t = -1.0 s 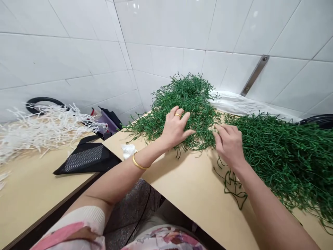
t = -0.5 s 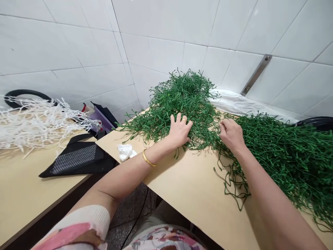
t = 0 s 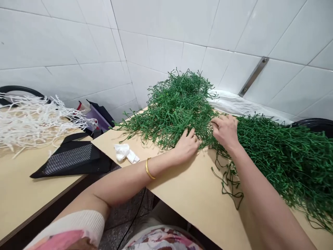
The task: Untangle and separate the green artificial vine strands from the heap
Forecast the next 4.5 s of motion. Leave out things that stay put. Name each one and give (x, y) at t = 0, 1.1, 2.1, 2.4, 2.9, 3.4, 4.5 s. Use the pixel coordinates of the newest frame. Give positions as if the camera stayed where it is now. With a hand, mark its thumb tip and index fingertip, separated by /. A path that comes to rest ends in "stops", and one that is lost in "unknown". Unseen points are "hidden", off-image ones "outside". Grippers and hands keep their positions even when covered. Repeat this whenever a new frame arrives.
left hand: (199, 148)/(199, 142) (193, 134)/(192, 135) (211, 152)/(210, 150) (210, 149)/(210, 149) (208, 149)/(207, 149) (204, 145)/(205, 147) (208, 148)/(213, 149)
right hand: (212, 124)/(211, 125) (241, 123)/(242, 130) (217, 151)/(217, 158) (212, 145)/(213, 149) (210, 149)/(214, 152) (212, 150)/(210, 154) (238, 144)/(235, 143)

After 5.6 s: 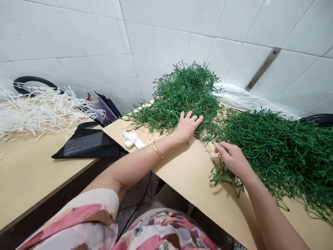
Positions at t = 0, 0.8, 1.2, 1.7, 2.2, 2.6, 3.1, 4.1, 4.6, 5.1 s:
small tangle of green vine strands: (221, 172) (229, 169) (224, 170) (225, 170) hidden hidden hidden hidden hidden hidden
small bunch of green vine strands: hidden hidden hidden hidden (207, 133) (208, 132) (246, 124) (271, 152) (294, 179) (258, 154)
left hand: (194, 130)/(204, 118) (205, 124)/(206, 128) (199, 116)/(202, 116) (205, 124)/(208, 126) (201, 130)/(200, 128) (198, 128)/(199, 130) (186, 130)/(187, 131) (240, 194)/(244, 170) unknown
right hand: (215, 144)/(217, 154) (228, 149)/(227, 153) (223, 146)/(223, 151) (221, 132)/(218, 132) (207, 130)/(211, 136) (207, 126)/(209, 131) (250, 108)/(250, 112) unknown

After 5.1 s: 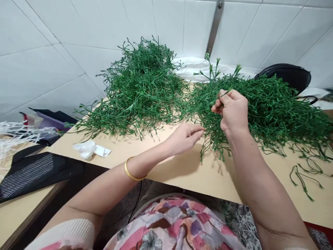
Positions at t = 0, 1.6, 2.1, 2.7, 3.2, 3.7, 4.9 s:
small bunch of green vine strands: (217, 122) (194, 144) (198, 142) (207, 141) (205, 135) (203, 141) (201, 141)
left hand: (201, 136)/(206, 137) (200, 127)/(195, 130) (196, 122)/(195, 128) (212, 129)/(210, 125) (207, 119)/(203, 120) (209, 126)/(205, 126) (206, 125)/(206, 128)
right hand: (219, 91)/(219, 97) (227, 124)/(220, 125) unknown

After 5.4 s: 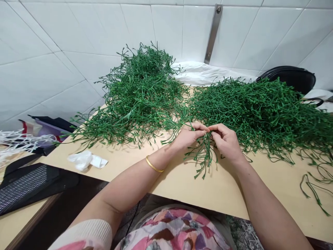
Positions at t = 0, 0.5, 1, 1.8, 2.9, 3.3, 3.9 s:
small bunch of green vine strands: (204, 151) (211, 152) (204, 151) (203, 144) (188, 144) stops
left hand: (208, 133)/(210, 133) (208, 133)/(206, 133) (203, 133)/(205, 129) (206, 140)/(212, 126) (204, 132)/(202, 134) (207, 134)/(205, 135) (207, 133)/(205, 136)
right hand: (214, 133)/(207, 132) (213, 132)/(209, 130) (212, 134)/(206, 129) (216, 132)/(214, 124) (230, 130)/(222, 120) (207, 133)/(203, 135) (231, 121)/(226, 126)

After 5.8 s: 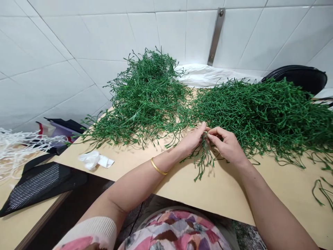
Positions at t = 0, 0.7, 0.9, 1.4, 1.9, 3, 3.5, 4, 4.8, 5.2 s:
small bunch of green vine strands: (203, 153) (201, 151) (197, 150) (199, 152) (203, 150) (204, 148) (205, 151) (202, 150) (191, 153) (194, 154)
left hand: (207, 121)/(215, 133) (213, 139)/(212, 137) (216, 139)/(211, 138) (218, 139)/(214, 137) (210, 135)/(202, 132) (211, 133)/(205, 132) (213, 129)/(207, 134) (213, 133)/(210, 137) (217, 135)/(206, 140) (212, 128)/(201, 135)
right hand: (209, 135)/(208, 139) (213, 132)/(210, 134) (212, 132)/(212, 137) (230, 121)/(230, 132) (212, 131)/(212, 135) (215, 130)/(212, 133) (210, 135)/(209, 140) (211, 137)/(207, 138) (211, 142)/(213, 149) (232, 138)/(227, 146)

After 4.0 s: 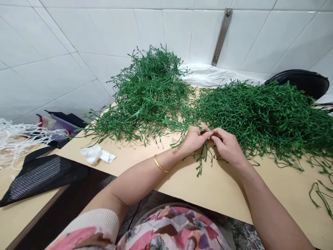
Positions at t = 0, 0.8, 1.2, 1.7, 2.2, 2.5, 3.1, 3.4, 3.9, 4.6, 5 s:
small bunch of green vine strands: (203, 149) (193, 151) (196, 153) (202, 140) (217, 141) (231, 142) (215, 153) (205, 134) (201, 145) (206, 146) (213, 143)
left hand: (214, 133)/(211, 137) (220, 135)/(208, 139) (215, 128)/(203, 134) (195, 114)/(206, 120) (203, 114)/(215, 124) (207, 137)/(206, 137) (193, 107)/(208, 106) (194, 85)/(202, 89) (183, 124)/(179, 132) (202, 137)/(197, 139) (212, 138)/(206, 136)
right hand: (212, 137)/(209, 138) (213, 141)/(215, 149) (234, 138)/(229, 145) (212, 135)/(211, 126) (214, 134)/(214, 135) (234, 130)/(232, 129) (223, 153)/(204, 141) (213, 145)/(207, 134) (214, 139)/(211, 142) (215, 141)/(213, 144) (228, 131)/(223, 135)

